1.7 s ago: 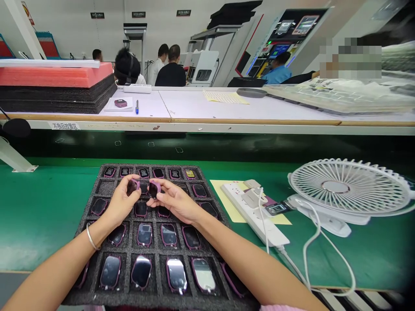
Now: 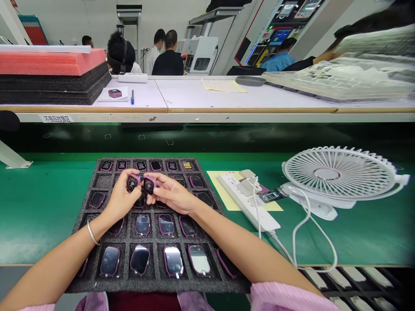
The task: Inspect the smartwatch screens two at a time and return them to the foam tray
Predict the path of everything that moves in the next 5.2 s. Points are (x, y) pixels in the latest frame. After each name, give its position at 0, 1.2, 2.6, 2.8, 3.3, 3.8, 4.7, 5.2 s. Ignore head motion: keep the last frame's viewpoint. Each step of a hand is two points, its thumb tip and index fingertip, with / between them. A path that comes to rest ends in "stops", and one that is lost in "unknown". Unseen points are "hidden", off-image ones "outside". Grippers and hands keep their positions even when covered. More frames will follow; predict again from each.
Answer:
purple smartwatch: (132, 183) (132, 182) (137, 180) (137, 180) (139, 181) (140, 182) (142, 183) (143, 184)
purple smartwatch: (148, 186) (150, 187) (155, 180) (154, 181) stops
left hand: (139, 187)/(139, 173) (139, 186)/(138, 172) (136, 176)/(136, 167) (138, 176)/(136, 166) (140, 183)/(138, 172) (140, 184)/(139, 174) (146, 187)/(141, 174) (143, 186)/(143, 177)
right hand: (153, 190)/(144, 176) (155, 190)/(145, 177) (157, 176)/(151, 170) (156, 179)/(150, 171) (155, 186)/(150, 174) (154, 184)/(150, 175) (153, 190)/(151, 173) (154, 183)/(152, 175)

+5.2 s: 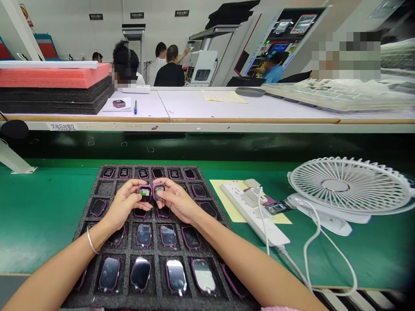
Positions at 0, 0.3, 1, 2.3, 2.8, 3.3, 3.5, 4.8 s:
purple smartwatch: (145, 193) (145, 193) (143, 192) (183, 229) (152, 178) (140, 159) (137, 154) (143, 177)
purple smartwatch: (159, 192) (158, 192) (156, 192) (218, 220) (198, 187) (185, 164) (155, 161) (159, 177)
right hand: (156, 192)/(154, 184) (155, 193)/(153, 185) (155, 193)/(152, 184) (204, 254)/(198, 199) unknown

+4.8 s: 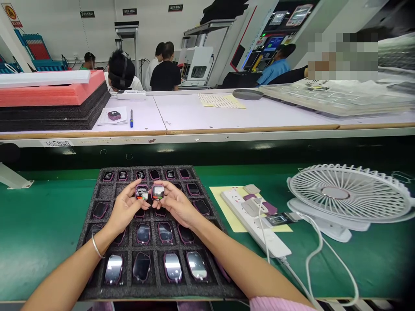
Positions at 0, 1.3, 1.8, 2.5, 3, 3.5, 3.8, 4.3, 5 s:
purple smartwatch: (142, 193) (142, 193) (142, 194) (145, 197) (144, 195) (141, 159) (132, 116) (131, 104) (138, 178)
purple smartwatch: (158, 193) (156, 194) (155, 194) (159, 195) (157, 194) (158, 159) (161, 114) (173, 99) (155, 178)
left hand: (147, 198)/(141, 179) (146, 202)/(142, 183) (147, 202)/(143, 184) (145, 198)/(146, 184) (143, 197)/(145, 183) (136, 164)/(140, 142) (143, 133)/(133, 83) (147, 123)/(134, 57) (145, 188)/(141, 160)
right hand: (159, 201)/(155, 184) (159, 205)/(153, 185) (155, 202)/(152, 185) (155, 198)/(154, 187) (156, 201)/(154, 185) (163, 145)/(153, 145) (162, 115)/(155, 93) (173, 119)/(161, 70) (157, 188)/(151, 165)

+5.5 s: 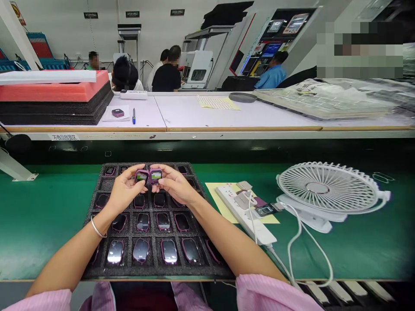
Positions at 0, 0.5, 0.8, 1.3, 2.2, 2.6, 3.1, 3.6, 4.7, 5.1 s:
purple smartwatch: (141, 178) (143, 180) (139, 181) (140, 182) (139, 185) (130, 179) (109, 185) stops
purple smartwatch: (156, 176) (156, 178) (153, 183) (156, 183) (156, 186) (150, 184) (127, 185) (121, 183) stops
purple smartwatch: (156, 185) (156, 185) (156, 185) (156, 185) (156, 185) (156, 185) (156, 185) (155, 186) (148, 182) (147, 183)
left hand: (146, 181)/(144, 166) (146, 183)/(145, 168) (141, 183)/(139, 171) (138, 179)/(139, 171) (143, 183)/(141, 176) (133, 185)/(131, 170) (109, 189)/(107, 173) (143, 185)/(139, 181) (139, 187)/(140, 180) (139, 186)/(138, 175)
right hand: (156, 181)/(151, 168) (155, 183)/(151, 170) (154, 186)/(151, 175) (156, 181)/(152, 174) (153, 184)/(151, 179) (147, 195)/(145, 176) (121, 188)/(121, 176) (153, 184)/(157, 183) (149, 186)/(147, 177) (151, 186)/(145, 177)

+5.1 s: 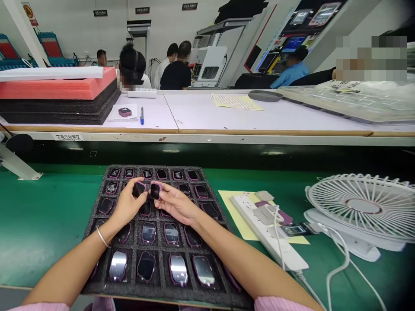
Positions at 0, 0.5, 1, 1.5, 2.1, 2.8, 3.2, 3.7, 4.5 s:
right hand: (158, 193)/(152, 182) (159, 195)/(151, 184) (159, 198)/(151, 185) (159, 198)/(150, 185) (159, 199)/(151, 186) (159, 199)/(151, 186) (159, 199)/(151, 186) (159, 200)/(151, 186) (164, 185)/(157, 181)

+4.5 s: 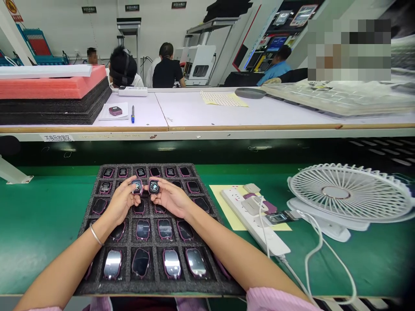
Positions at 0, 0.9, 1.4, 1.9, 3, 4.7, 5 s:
purple smartwatch: (137, 187) (140, 189) (140, 190) (140, 188) (141, 190) (134, 216) (141, 183)
purple smartwatch: (154, 187) (155, 188) (154, 188) (154, 187) (155, 189) (208, 265) (160, 181)
left hand: (139, 183)/(137, 176) (142, 190)/(140, 181) (143, 190)/(141, 181) (144, 193)/(141, 179) (143, 190)/(142, 182) (148, 249)/(144, 187) (151, 189)/(143, 172)
right hand: (156, 182)/(150, 179) (153, 191)/(151, 181) (154, 194)/(151, 181) (154, 196)/(150, 180) (154, 194)/(151, 182) (203, 307)/(183, 257) (160, 181)/(158, 171)

